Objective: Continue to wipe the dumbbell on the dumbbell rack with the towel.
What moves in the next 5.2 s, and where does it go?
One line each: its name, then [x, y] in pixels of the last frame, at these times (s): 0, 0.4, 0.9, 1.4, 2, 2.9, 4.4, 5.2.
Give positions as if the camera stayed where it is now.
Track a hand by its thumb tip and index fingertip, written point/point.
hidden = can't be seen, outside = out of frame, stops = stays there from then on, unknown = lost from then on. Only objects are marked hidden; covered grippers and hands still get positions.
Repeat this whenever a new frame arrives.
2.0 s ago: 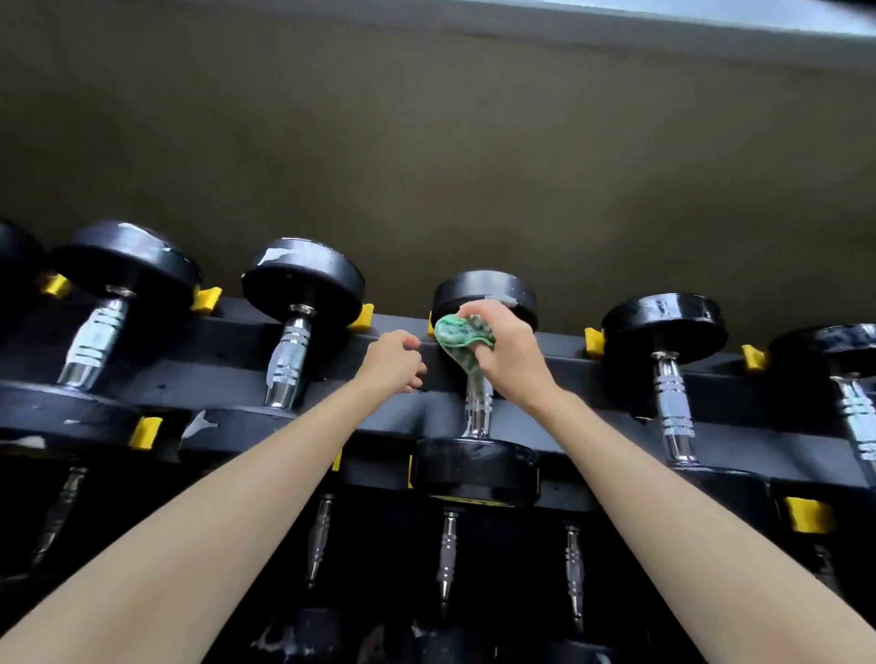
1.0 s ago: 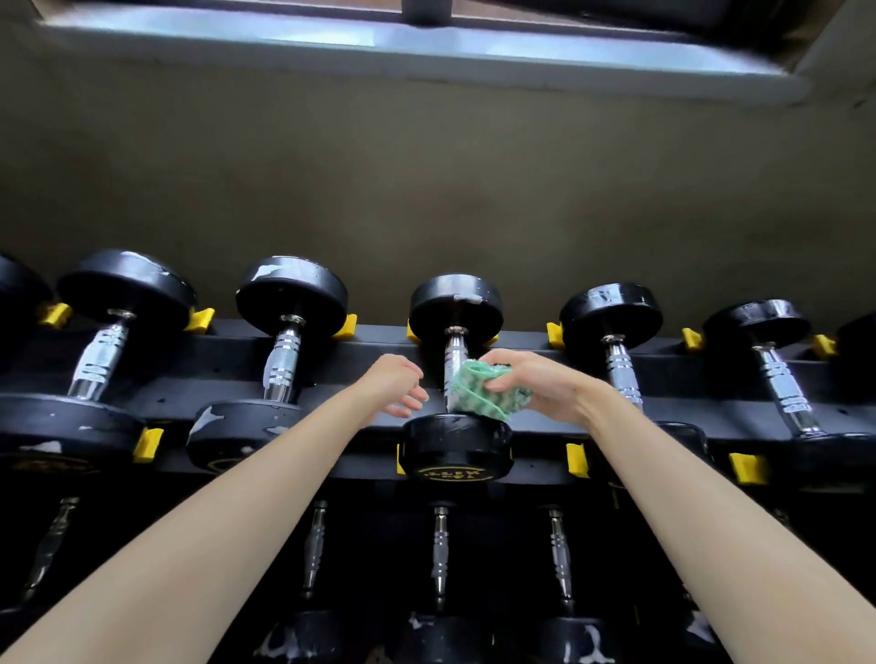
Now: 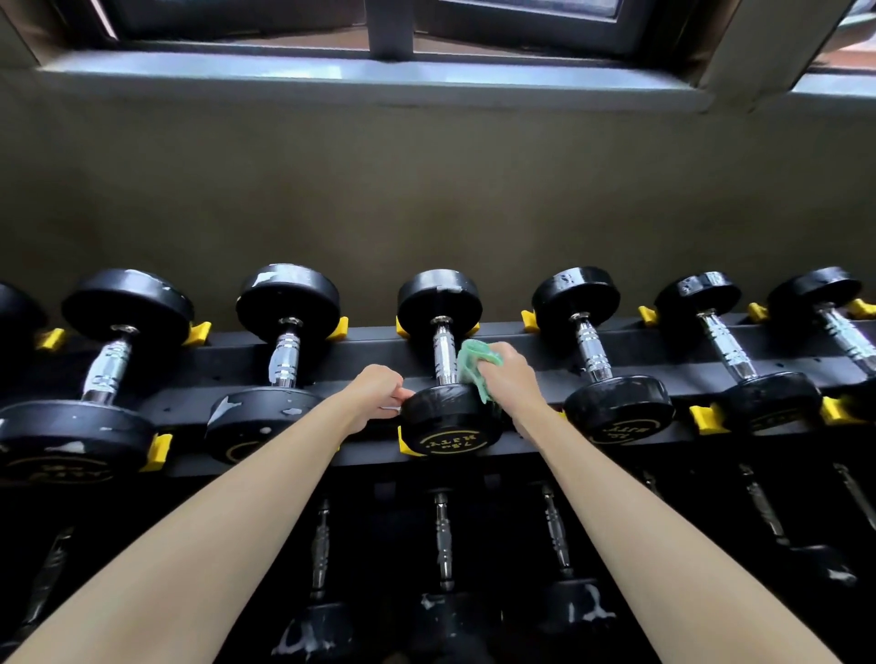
green towel: [478, 364] [434, 412] [519, 345] [493, 302] [482, 277] [465, 284] [408, 272] [242, 331]
left hand: [395, 383]/[407, 384] [398, 388]/[407, 388] [430, 351]/[427, 350] [445, 357]/[433, 349] [442, 355]/[432, 348] [445, 350]/[436, 353] [367, 250]/[366, 250] [186, 333]/[219, 295]
right hand: [485, 358]/[481, 347] [442, 403]/[427, 394] [526, 341]/[524, 334] [499, 309]/[497, 291] [488, 283]/[477, 265] [485, 297]/[467, 305] [420, 277]/[402, 257] [247, 335]/[251, 297]

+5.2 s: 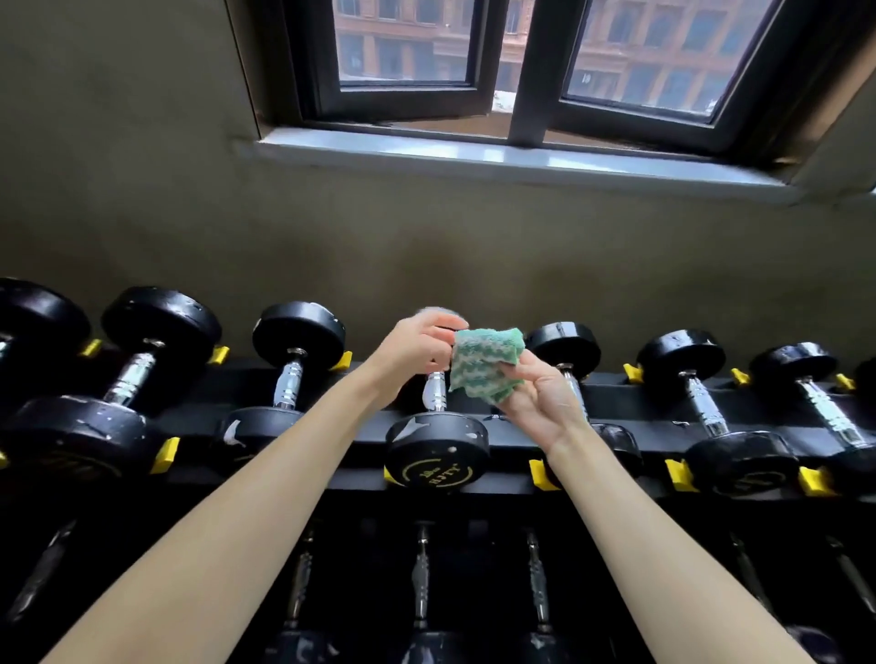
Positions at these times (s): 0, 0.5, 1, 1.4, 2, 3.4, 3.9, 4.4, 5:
green towel: [486, 363] [522, 384] [516, 463] [497, 421] [398, 415] [482, 474] [392, 466] [504, 423] [432, 413]
left hand: [450, 361]/[469, 333] [509, 366]/[493, 353] [371, 447]/[380, 421] [363, 456]/[390, 436] [344, 473]/[374, 438] [371, 449]/[399, 417] [359, 470]/[384, 426] [368, 449]/[399, 418] [353, 457]/[394, 428]
right hand: [492, 366]/[484, 336] [531, 377]/[517, 368] [522, 462]/[513, 451] [495, 430]/[495, 407] [403, 428]/[388, 397] [492, 455]/[487, 455] [392, 442]/[396, 441] [511, 418]/[512, 403] [440, 438]/[439, 407]

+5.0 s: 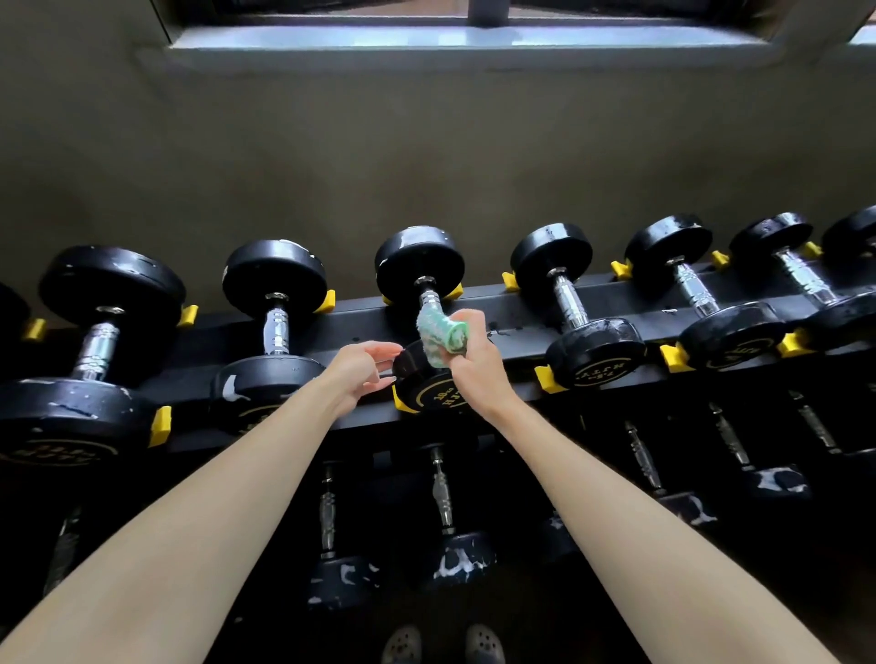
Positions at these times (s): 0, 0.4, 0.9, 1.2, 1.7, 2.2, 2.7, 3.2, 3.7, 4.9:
green towel: [441, 333] [420, 394] [533, 429] [509, 425] [472, 425] [535, 401] [555, 358] [703, 331] [658, 345] [444, 246]
left hand: [365, 392]/[399, 357] [369, 389]/[401, 354] [459, 380]/[464, 324] [449, 378]/[458, 325] [450, 379]/[460, 325] [447, 371]/[462, 328] [450, 354]/[462, 327] [464, 352]/[470, 324] [466, 356]/[466, 327] [413, 253]/[413, 255]
right hand: [453, 357]/[448, 325] [440, 405]/[425, 386] [538, 426]/[535, 413] [509, 426]/[515, 414] [470, 429]/[470, 414] [541, 398]/[539, 388] [579, 374]/[560, 347] [712, 348]/[721, 333] [658, 354]/[658, 346] [454, 234]/[437, 224]

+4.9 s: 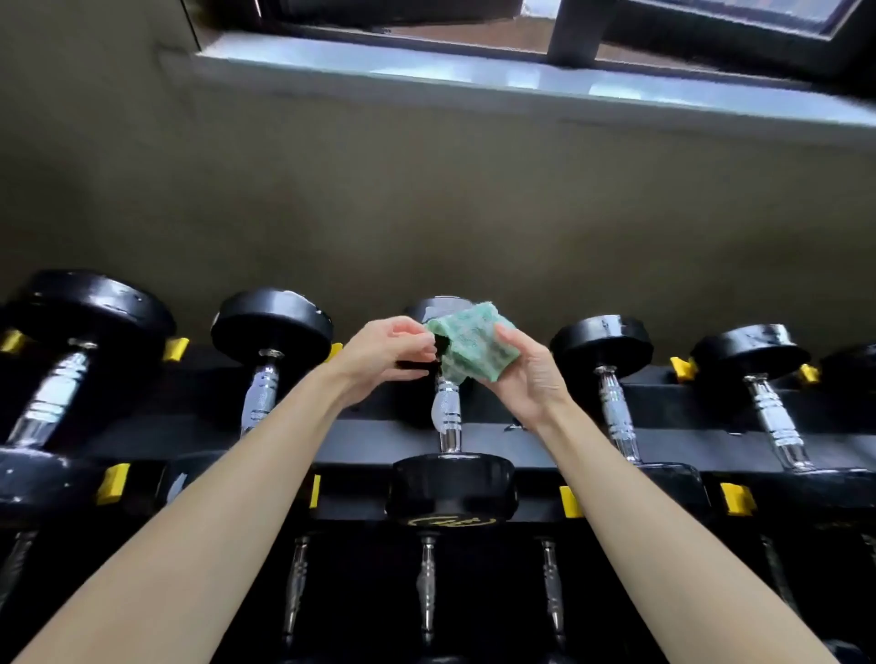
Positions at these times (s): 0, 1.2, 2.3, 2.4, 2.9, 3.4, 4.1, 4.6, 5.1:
green towel: [474, 342] [459, 364] [476, 408] [488, 400] [516, 367] [528, 355] [533, 349] [452, 369] [472, 376]
left hand: [434, 342]/[434, 344] [412, 379]/[420, 375] [425, 450]/[420, 444] [442, 435]/[437, 435] [477, 342]/[483, 348] [523, 355]/[518, 358] [420, 311]/[436, 288] [398, 384]/[408, 365] [431, 374]/[432, 362]
right hand: [489, 329]/[470, 317] [484, 367]/[467, 341] [493, 405]/[474, 396] [504, 397]/[491, 388] [530, 386]/[521, 375] [541, 368]/[525, 352] [540, 347]/[533, 342] [453, 368]/[448, 338] [473, 378]/[461, 349]

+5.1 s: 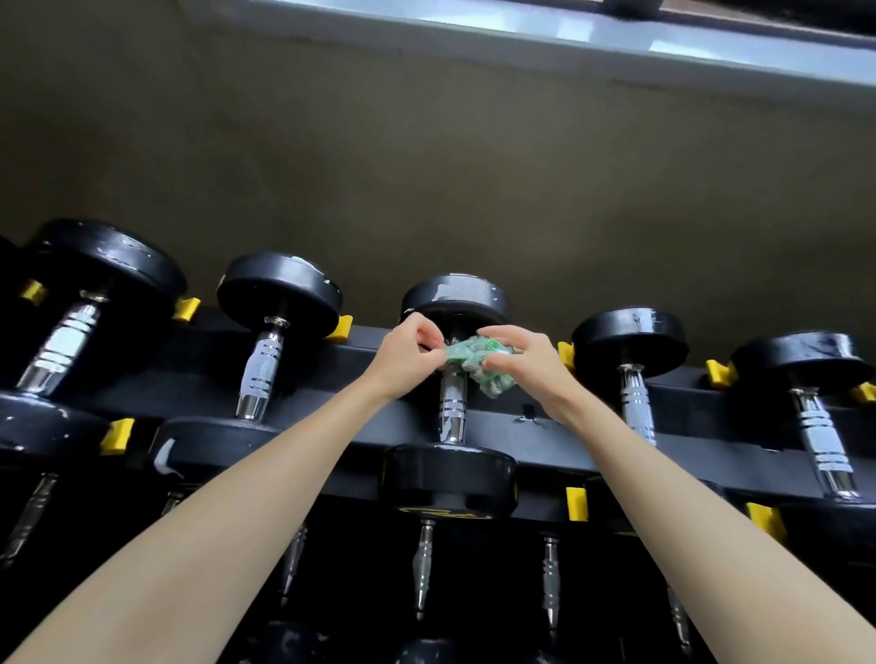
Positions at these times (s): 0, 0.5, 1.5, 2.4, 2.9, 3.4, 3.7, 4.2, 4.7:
green towel: [482, 363] [476, 353] [501, 434] [502, 443] [534, 387] [544, 371] [550, 377] [503, 417] [418, 437]
left hand: [439, 357]/[440, 344] [420, 344]/[430, 342] [417, 427]/[434, 438] [421, 445]/[435, 459] [481, 350]/[496, 353] [522, 413]/[545, 392] [473, 405]/[503, 394] [375, 433]/[393, 409] [342, 444]/[348, 412]
right hand: [483, 365]/[473, 333] [484, 365]/[472, 333] [497, 423]/[466, 438] [508, 432]/[483, 437] [555, 380]/[528, 372] [558, 342]/[508, 342] [550, 353]/[524, 349] [489, 427]/[512, 404] [422, 460]/[431, 416]

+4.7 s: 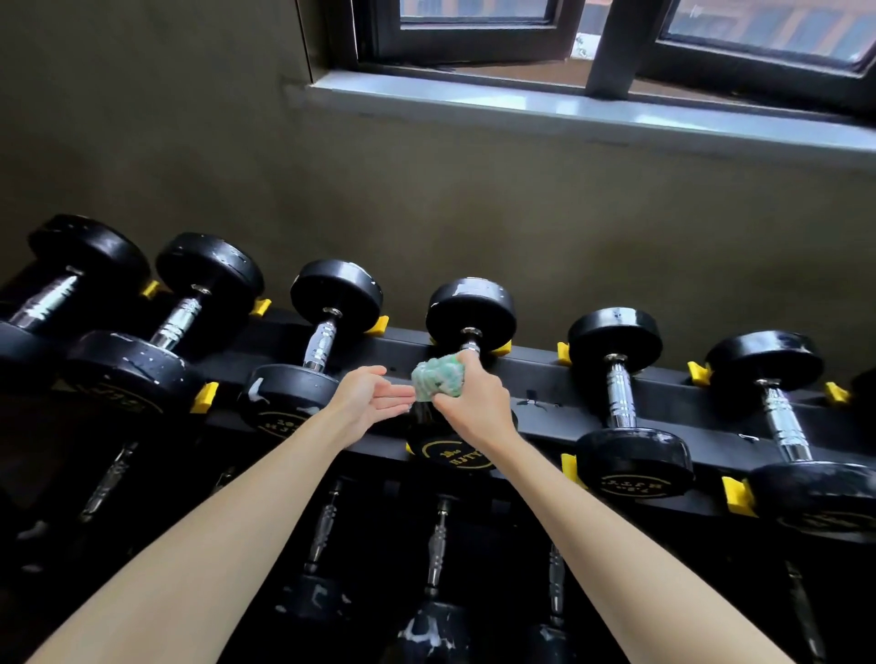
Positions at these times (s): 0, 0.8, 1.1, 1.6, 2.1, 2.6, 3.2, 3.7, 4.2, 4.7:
green towel: [439, 378] [536, 349] [529, 320] [537, 326] [527, 288] [470, 268] [402, 311] [422, 316] [423, 356] [503, 335]
left hand: [382, 389]/[386, 373] [412, 356]/[426, 374] [432, 351]/[433, 368] [473, 353]/[461, 355] [472, 352]/[462, 354] [463, 360]/[458, 356] [396, 359]/[406, 367] [376, 355]/[384, 360] [361, 356]/[381, 355] [427, 345]/[436, 350]
right hand: [442, 393]/[449, 364] [537, 342]/[536, 337] [528, 314]/[532, 313] [531, 322]/[543, 325] [524, 286]/[539, 281] [469, 276]/[480, 257] [420, 313]/[402, 303] [408, 341]/[398, 325] [417, 344]/[417, 337] [501, 327]/[505, 325]

